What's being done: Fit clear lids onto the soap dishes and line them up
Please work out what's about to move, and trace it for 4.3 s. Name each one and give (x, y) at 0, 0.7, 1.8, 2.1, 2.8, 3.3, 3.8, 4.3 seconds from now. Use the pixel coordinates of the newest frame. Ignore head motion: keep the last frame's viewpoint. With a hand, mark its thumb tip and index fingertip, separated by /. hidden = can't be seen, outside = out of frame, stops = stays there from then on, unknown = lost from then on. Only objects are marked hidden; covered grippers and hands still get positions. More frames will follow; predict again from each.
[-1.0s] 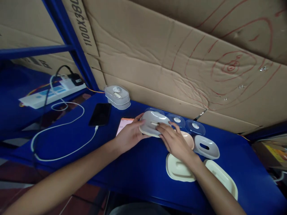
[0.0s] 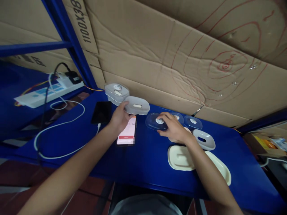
grey slotted soap dish tray: (137, 106) (153, 118) (148, 111) (151, 110) stops
clear lid with round sticker: (156, 121) (154, 115) (148, 109) (151, 108) stops
pink slotted soap dish tray: (188, 132) (188, 132) (188, 132) (188, 132) (188, 132) (177, 129) (176, 133) (166, 119)
clear lid with round sticker: (177, 116) (177, 116) (177, 116) (176, 116) (176, 114) (180, 129) (176, 133) (180, 126)
left hand: (130, 102)/(131, 99) (144, 108)/(150, 108) (138, 106)/(135, 100) (148, 117)/(150, 111) (174, 145)/(173, 125) (173, 140)/(169, 120) (172, 133)/(170, 123) (156, 118)/(154, 111)
right hand: (159, 130)/(157, 119) (159, 128)/(154, 115) (150, 118)/(149, 105) (163, 121)/(161, 110) (176, 123)/(176, 109) (180, 141)/(181, 122) (179, 145)/(180, 125) (178, 132)/(179, 120)

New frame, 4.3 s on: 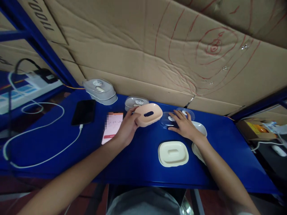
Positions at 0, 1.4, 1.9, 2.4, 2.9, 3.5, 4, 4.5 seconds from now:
pink slotted soap dish tray: (148, 114) (165, 148) (162, 145) (159, 139) (148, 117) (157, 127) (158, 132) (159, 133)
clear lid with round sticker: (170, 119) (166, 120) (166, 120) (166, 120) (168, 123) (168, 125) (162, 134) (162, 134)
cream soap dish base: (173, 153) (158, 157) (162, 145) (160, 140) (148, 118) (157, 127) hidden hidden
left hand: (140, 114)/(138, 107) (161, 165)/(163, 133) (153, 160)/(160, 128) (157, 150)/(160, 125) (139, 106)/(147, 108) (149, 118)/(155, 117) (150, 121)/(158, 121) (150, 121)/(159, 121)
right hand: (168, 126)/(168, 113) (175, 157)/(167, 136) (170, 156)/(163, 131) (165, 154)/(164, 126) (164, 135)/(167, 122) (168, 140)/(172, 123) (164, 144)/(163, 133) (165, 144)/(162, 135)

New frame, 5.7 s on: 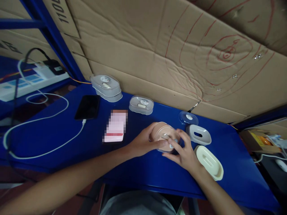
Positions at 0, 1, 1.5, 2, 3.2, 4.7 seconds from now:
pink slotted soap dish tray: (163, 134) (163, 138) (163, 136) (163, 138) (165, 110) (165, 110)
clear lid with round sticker: (167, 140) (165, 141) (166, 141) (166, 141) (166, 107) (166, 107)
grey slotted soap dish tray: (199, 135) (199, 135) (199, 135) (199, 135) (199, 135) (168, 133)
cream soap dish base: (209, 162) (209, 162) (209, 162) (209, 162) (209, 162) (154, 137)
left hand: (169, 138)/(169, 126) (170, 147)/(167, 131) (171, 147)/(168, 129) (169, 138)/(166, 129) (161, 137)/(164, 131) (162, 127)/(167, 129)
right hand: (165, 151)/(166, 140) (163, 153)/(174, 135) (165, 151)/(176, 131) (163, 153)/(175, 134) (199, 134)/(196, 120) (168, 147)/(164, 136)

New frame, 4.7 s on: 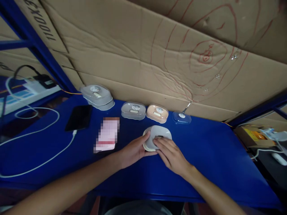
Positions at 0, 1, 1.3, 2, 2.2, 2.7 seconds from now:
cream soap dish base: (148, 142) (154, 135) hidden hidden hidden hidden
clear lid with round sticker: (182, 118) (177, 121) (158, 136) (157, 137) (158, 136) (161, 137)
left hand: (151, 131)/(158, 133) (147, 125)/(154, 128) (146, 126)/(157, 127) (144, 126)/(156, 127) (146, 127)/(158, 127) (154, 135)/(158, 133)
right hand: (160, 151)/(154, 140) (176, 131)/(177, 120) (162, 150)/(162, 135) (162, 150)/(162, 136) (162, 149)/(163, 134) (164, 148)/(165, 131)

